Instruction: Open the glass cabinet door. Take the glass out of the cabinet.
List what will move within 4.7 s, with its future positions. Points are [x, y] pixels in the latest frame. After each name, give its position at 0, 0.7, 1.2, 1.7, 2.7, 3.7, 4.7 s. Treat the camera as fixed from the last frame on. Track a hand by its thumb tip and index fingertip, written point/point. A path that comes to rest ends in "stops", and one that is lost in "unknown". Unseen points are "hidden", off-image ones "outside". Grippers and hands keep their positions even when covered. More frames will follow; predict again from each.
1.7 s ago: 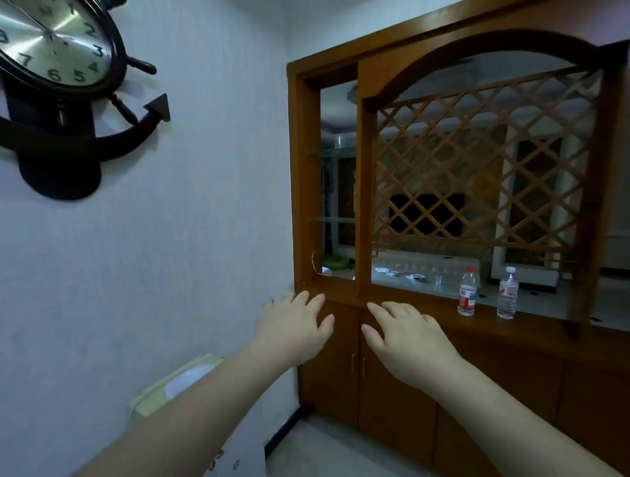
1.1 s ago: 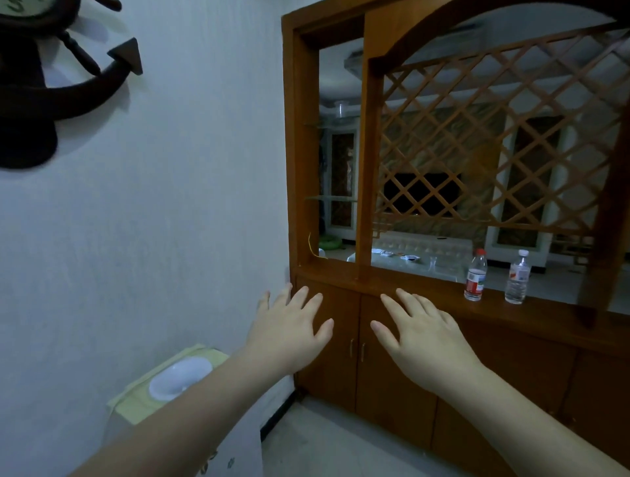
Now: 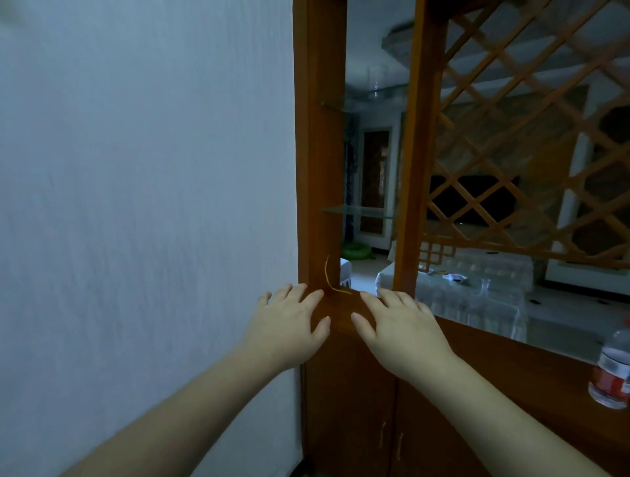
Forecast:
clear plastic cup: [375, 80] [375, 80] [375, 80] [375, 80] [373, 79] [359, 68] [375, 171]
left hand: [331, 313]/[322, 284] [344, 223]/[341, 207] [353, 172]/[349, 158] [345, 139]/[344, 124] [361, 96]/[356, 77] [342, 85]/[345, 81] [369, 180]/[382, 182]
right hand: [353, 308]/[361, 283] [354, 224]/[359, 209] [359, 174]/[363, 159] [350, 136]/[355, 120] [365, 77]/[388, 70] [349, 63]/[363, 60] [380, 161]/[377, 160]

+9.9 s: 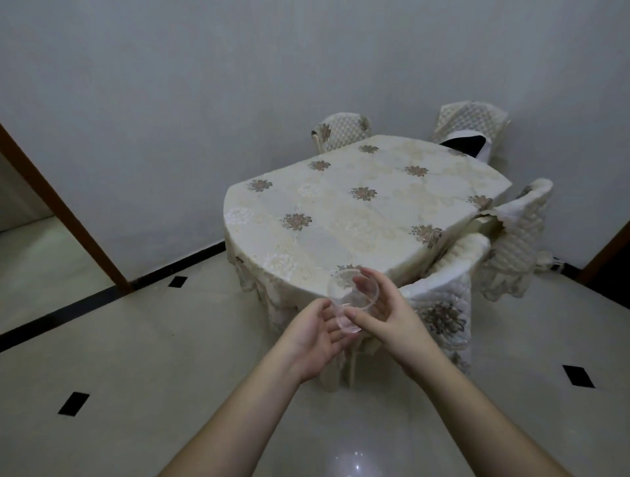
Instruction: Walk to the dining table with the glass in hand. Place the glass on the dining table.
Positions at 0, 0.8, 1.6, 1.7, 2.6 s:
clear plastic cup: [351, 299] [360, 237] [375, 230] [377, 231] [377, 239]
left hand: [334, 305]/[355, 309] [351, 240]/[359, 244] [362, 235]/[368, 238] [362, 235]/[370, 239] [357, 234]/[367, 245]
right hand: [348, 314]/[357, 272] [355, 242]/[365, 221] [368, 225]/[380, 218] [371, 227]/[383, 219] [372, 239]/[384, 233]

